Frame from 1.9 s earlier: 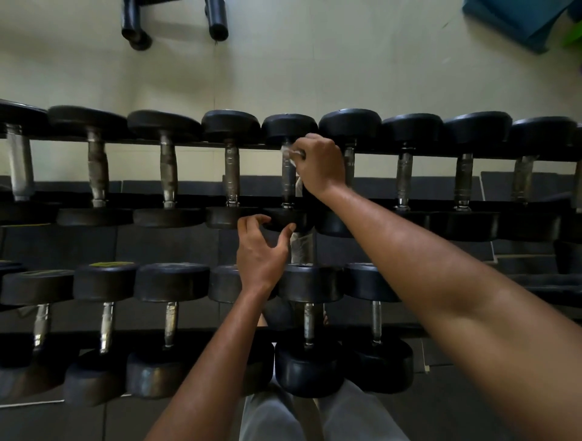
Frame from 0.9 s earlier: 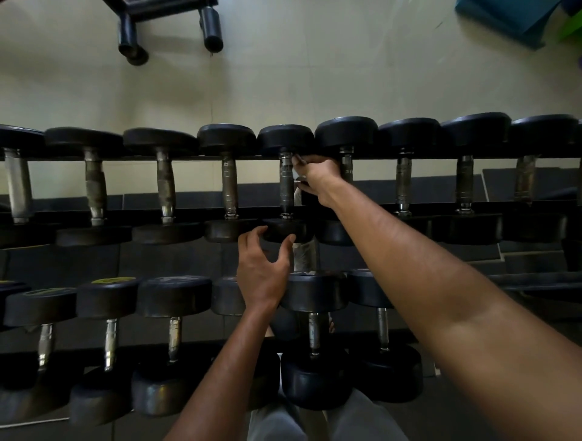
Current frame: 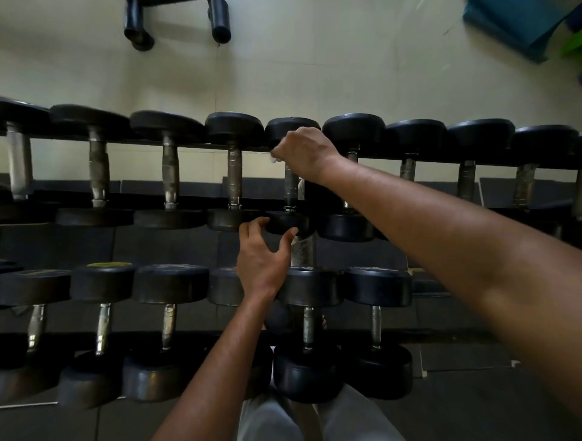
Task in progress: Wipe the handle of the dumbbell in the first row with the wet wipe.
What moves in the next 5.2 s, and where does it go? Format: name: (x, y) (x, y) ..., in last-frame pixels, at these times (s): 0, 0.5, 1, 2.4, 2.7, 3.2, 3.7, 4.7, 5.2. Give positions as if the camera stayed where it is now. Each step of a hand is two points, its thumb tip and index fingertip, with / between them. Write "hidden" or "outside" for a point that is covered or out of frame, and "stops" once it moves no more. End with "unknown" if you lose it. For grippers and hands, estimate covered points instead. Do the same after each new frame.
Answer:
white wet wipe: (276, 157) (277, 187) (304, 188) (292, 154) (292, 191) (302, 198) (305, 161) (277, 201) (372, 191)
left hand: (294, 228)/(269, 221) (295, 228)/(269, 224) (313, 232)/(275, 226) (293, 230)/(270, 242) (296, 230)/(270, 224) (296, 228)/(271, 219) (296, 227)/(271, 220) (291, 225)/(266, 230) (348, 228)/(330, 234)
right hand: (283, 150)/(275, 154) (276, 185)/(274, 181) (300, 182)/(300, 179) (301, 155)/(297, 155) (292, 187)/(291, 188) (300, 202)/(304, 200) (302, 156)/(305, 155) (277, 193)/(273, 192) (370, 184)/(364, 176)

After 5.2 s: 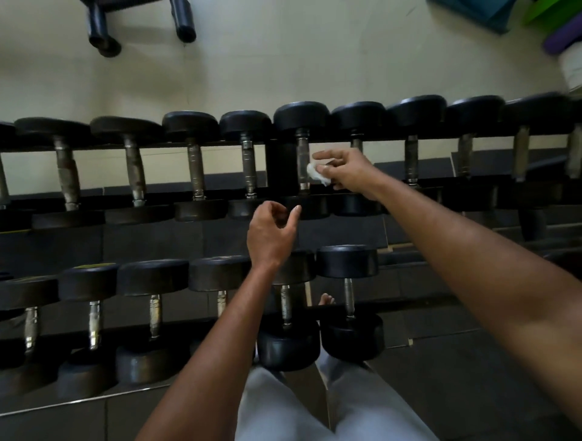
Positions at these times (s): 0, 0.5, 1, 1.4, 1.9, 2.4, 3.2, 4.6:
white wet wipe: (318, 172) (306, 189) (304, 187) (317, 184) (306, 184) (308, 143) (318, 172) (300, 173)
left hand: (298, 206)/(284, 214) (315, 202)/(288, 198) (313, 201)/(285, 198) (312, 201)/(284, 198) (313, 200)/(283, 198) (312, 201)/(284, 197) (314, 202)/(285, 197) (321, 212)/(288, 218)
right hand: (316, 166)/(311, 159) (306, 189)/(302, 186) (308, 184)/(304, 183) (315, 188)/(314, 189) (307, 186)/(302, 184) (305, 143)/(309, 144) (311, 164)/(311, 165) (301, 171)/(298, 168)

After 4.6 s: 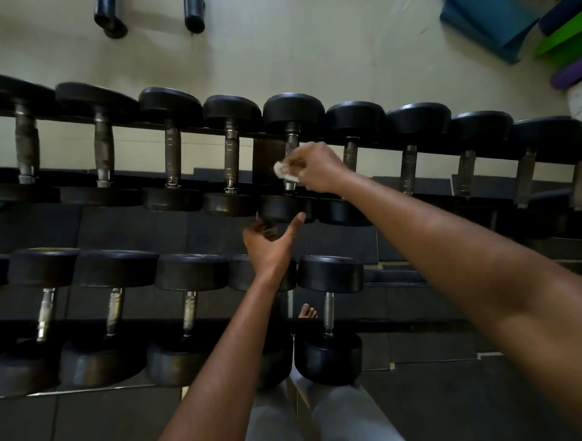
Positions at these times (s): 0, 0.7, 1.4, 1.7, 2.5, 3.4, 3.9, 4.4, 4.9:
white wet wipe: (285, 171) (300, 150) (295, 142) (291, 158) (301, 181) (274, 143) (273, 189) (340, 170) (356, 191)
left hand: (301, 215)/(268, 219) (292, 214)/(291, 214) (291, 210)/(263, 205) (289, 204)/(266, 204) (291, 204)/(265, 202) (288, 204)/(264, 202) (288, 203)/(263, 203) (310, 204)/(291, 198) (367, 216)/(336, 198)
right hand: (285, 169)/(283, 165) (302, 147)/(301, 147) (300, 141)/(300, 144) (292, 156)/(292, 158) (304, 171)/(307, 176) (290, 132)/(284, 141) (277, 187)/(274, 186) (337, 171)/(333, 160) (358, 190)/(350, 186)

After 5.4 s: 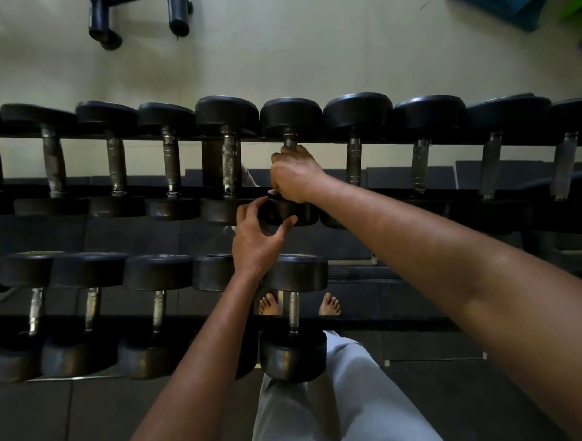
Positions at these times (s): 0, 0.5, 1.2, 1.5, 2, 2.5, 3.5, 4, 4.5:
white wet wipe: (273, 192) (301, 189) (296, 167) (292, 148) (301, 147) (303, 141) (273, 151) (275, 182) (296, 163)
left hand: (294, 217)/(266, 197) (293, 217)/(264, 196) (293, 216)/(265, 197) (293, 215)/(265, 197) (293, 215)/(265, 196) (292, 216)/(265, 196) (291, 217)/(262, 198) (291, 220)/(264, 212) (314, 219)/(269, 215)
right hand: (275, 181)/(277, 178) (303, 194)/(302, 193) (292, 164)/(292, 161) (290, 142)/(293, 143) (295, 141)/(295, 142) (296, 140)/(299, 142) (291, 142)/(284, 150) (280, 181)/(276, 179) (301, 166)/(297, 161)

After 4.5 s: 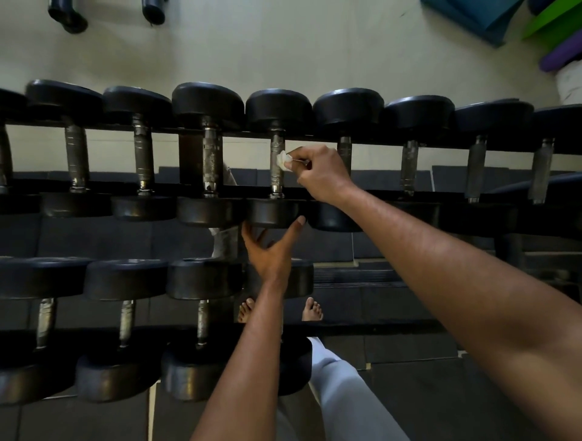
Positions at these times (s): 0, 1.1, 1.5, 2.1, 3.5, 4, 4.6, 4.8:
white wet wipe: (285, 161) (280, 141) (278, 192) (291, 174) (258, 192) (292, 181) (295, 178) (341, 168)
left hand: (303, 221)/(254, 216) (286, 211)/(257, 199) (286, 211)/(256, 197) (287, 210)/(257, 198) (283, 210)/(248, 205) (314, 213)/(291, 209) (305, 212)/(289, 216) (322, 211)/(305, 215)
right hand: (290, 164)/(285, 158) (286, 143)/(281, 142) (283, 190)/(277, 188) (288, 173)/(292, 172) (261, 191)/(262, 190) (320, 172)/(317, 165) (295, 177)/(296, 173) (338, 166)/(341, 148)

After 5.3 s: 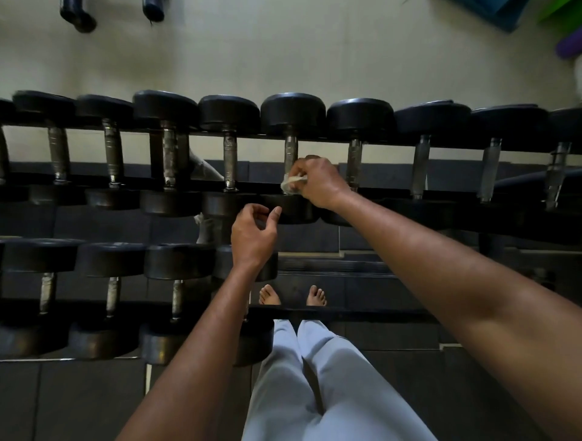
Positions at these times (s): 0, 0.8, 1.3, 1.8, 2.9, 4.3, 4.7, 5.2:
white wet wipe: (292, 184) (276, 190) (291, 189) (294, 190) (290, 143) (300, 170) (294, 152) (274, 150)
left hand: (277, 207)/(266, 213) (274, 208)/(260, 219) (276, 209)/(263, 219) (277, 207)/(263, 209) (277, 207)/(265, 212) (276, 208)/(268, 220) (278, 209)/(262, 200) (286, 209)/(259, 193)
right hand: (293, 186)/(291, 176) (275, 183)/(276, 182) (300, 188)/(298, 185) (298, 185)/(297, 187) (291, 141)/(293, 147) (297, 173)/(298, 173) (296, 162)/(298, 158) (289, 145)/(285, 151)

